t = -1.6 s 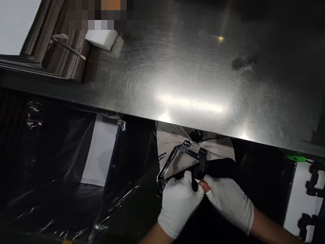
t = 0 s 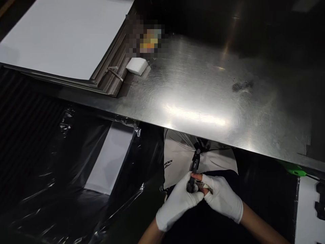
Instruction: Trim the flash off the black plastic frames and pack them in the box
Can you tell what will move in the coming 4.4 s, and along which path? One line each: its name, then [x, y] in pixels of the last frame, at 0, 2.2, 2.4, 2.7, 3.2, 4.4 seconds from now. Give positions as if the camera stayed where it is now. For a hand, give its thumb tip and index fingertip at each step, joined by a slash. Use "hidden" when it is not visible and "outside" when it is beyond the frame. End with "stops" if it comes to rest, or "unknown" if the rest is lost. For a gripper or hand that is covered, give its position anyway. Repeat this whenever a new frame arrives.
black plastic frame: [194, 169] [209, 163] [208, 163] [207, 162] [196, 139] [218, 113]
slim utility knife: [202, 185] [211, 181] hidden hidden hidden [238, 117]
left hand: [208, 193]/[201, 184] [216, 190]/[217, 183] [213, 189]/[217, 167] [213, 187]/[214, 178] [186, 127]/[198, 157] [214, 105]/[214, 124]
right hand: [200, 188]/[191, 180] [209, 185]/[213, 197] unknown

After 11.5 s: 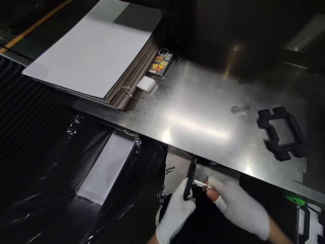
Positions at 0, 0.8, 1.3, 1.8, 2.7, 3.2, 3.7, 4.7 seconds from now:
black plastic frame: [190, 178] [198, 181] [198, 186] [171, 186] [182, 189] [180, 191] [170, 184] [205, 134]
slim utility knife: [202, 184] [200, 194] [212, 185] [188, 189] [198, 205] [199, 203] [247, 184] [231, 128]
left hand: [193, 202]/[196, 190] [203, 199]/[202, 197] [195, 205]/[199, 200] [181, 182]/[183, 183] [195, 203]/[191, 205] [194, 204]/[188, 209] [164, 193]/[166, 229] [205, 125]/[207, 149]
right hand: [208, 184]/[211, 192] [199, 194]/[196, 200] [206, 183]/[205, 180] [181, 191]/[181, 185] [200, 206]/[204, 216] [201, 205]/[202, 214] [245, 187]/[240, 195] [232, 132]/[228, 132]

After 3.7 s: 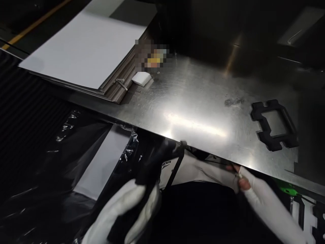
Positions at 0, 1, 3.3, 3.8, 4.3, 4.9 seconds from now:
black plastic frame: [160, 169] [195, 122] hidden [145, 173] [145, 173] [146, 177]
slim utility knife: [237, 172] [220, 121] [212, 131] stops
white sponge block: [142, 79] [142, 79] [141, 161] [146, 158] [145, 156] [142, 170]
left hand: [153, 177]/[154, 209] [195, 114]/[196, 136] unknown
right hand: [235, 175]/[232, 184] [224, 124]/[222, 125] [134, 165]/[122, 154] [140, 176]/[118, 166] [134, 176]/[112, 169] [141, 168]/[124, 155]

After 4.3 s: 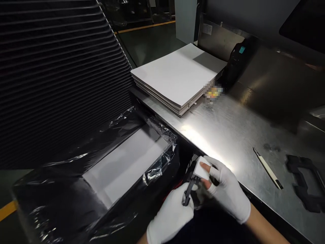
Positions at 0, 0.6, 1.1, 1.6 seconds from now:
black plastic frame: [192, 184] [190, 189] [193, 182] [195, 176]
white sponge block: [203, 169] [200, 180] [199, 185] [199, 202]
right hand: [199, 185]/[189, 172] [206, 180]/[199, 163] [198, 205]/[193, 182] [198, 208]/[192, 184]

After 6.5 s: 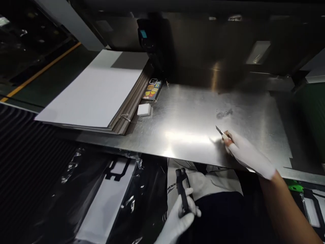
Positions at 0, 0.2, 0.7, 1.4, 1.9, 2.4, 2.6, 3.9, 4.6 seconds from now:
black plastic frame: hidden [195, 191] [204, 190] [202, 188] [200, 192] [201, 193] [199, 192] [188, 197] [185, 201]
slim utility knife: [222, 134] [205, 206] [206, 203] [206, 198] [210, 201] [204, 206] [202, 205] [204, 212] [207, 205]
right hand: [223, 141]/[221, 147] [210, 200]/[215, 214] [207, 201]/[209, 212] [207, 196]/[207, 209] [211, 202]/[219, 218] [201, 204]/[204, 218] [201, 203]/[203, 215] [206, 211]/[211, 222] [207, 202]/[212, 219]

